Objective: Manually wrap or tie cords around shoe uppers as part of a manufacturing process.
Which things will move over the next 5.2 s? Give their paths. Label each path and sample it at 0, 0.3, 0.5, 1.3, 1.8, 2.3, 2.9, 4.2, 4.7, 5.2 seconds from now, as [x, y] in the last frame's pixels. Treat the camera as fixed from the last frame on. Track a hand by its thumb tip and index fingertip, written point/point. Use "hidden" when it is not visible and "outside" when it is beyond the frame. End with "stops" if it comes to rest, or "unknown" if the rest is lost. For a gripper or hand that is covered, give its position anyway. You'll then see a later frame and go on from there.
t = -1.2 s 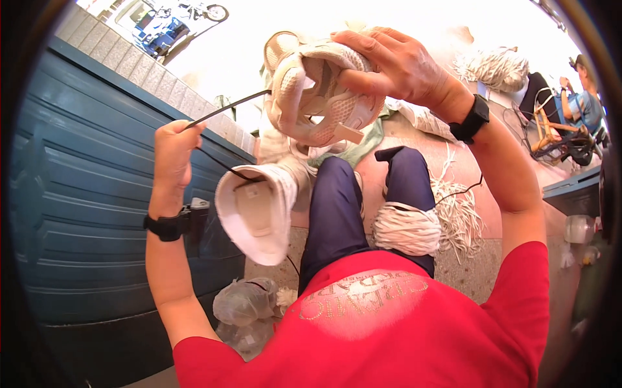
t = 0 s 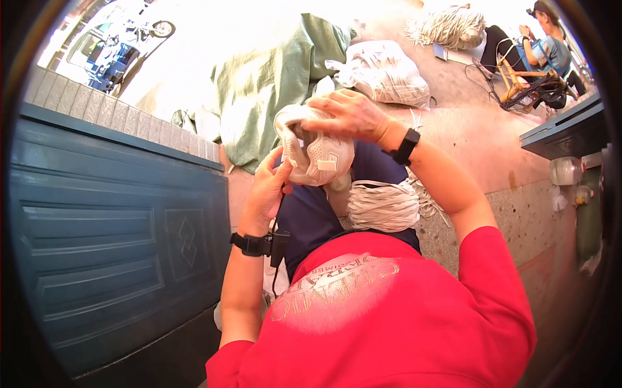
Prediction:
white mesh shoe upper: [316, 144] [288, 130] [318, 144] [330, 147] [332, 148] [328, 147] [329, 152] [328, 155] [327, 158] [327, 151]
left hand: [289, 158]/[290, 146] [273, 155]/[272, 141] [292, 159]/[295, 147] [283, 159]/[282, 157] [337, 186]/[327, 160] [325, 188]/[327, 173] [328, 196]/[330, 184] [314, 170]/[311, 180] [316, 177]/[315, 175] [260, 281]/[263, 279]
right hand: [328, 126]/[307, 122] [332, 97]/[335, 86] [327, 109]/[316, 118] [351, 129]/[343, 128] [353, 129]/[335, 131] [349, 157]/[357, 145] [351, 171]/[356, 156] [339, 170]/[342, 156] [339, 167]/[338, 154] [323, 174]/[312, 164]

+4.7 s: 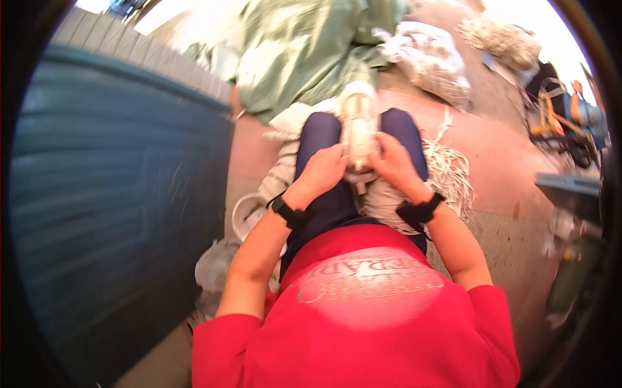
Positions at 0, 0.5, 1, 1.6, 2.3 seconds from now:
stack of white shoe uppers: [264, 199] [264, 199] [271, 179] [275, 167] [275, 167]
left hand: [348, 155]/[345, 151] [249, 239]/[253, 238] [244, 196]/[248, 192] [268, 212]/[270, 209] [403, 173]/[406, 167]
right hand: [374, 151]/[376, 136] [360, 158]/[352, 143] [294, 212]/[293, 188] [284, 179]/[284, 176] [412, 186]/[416, 181]

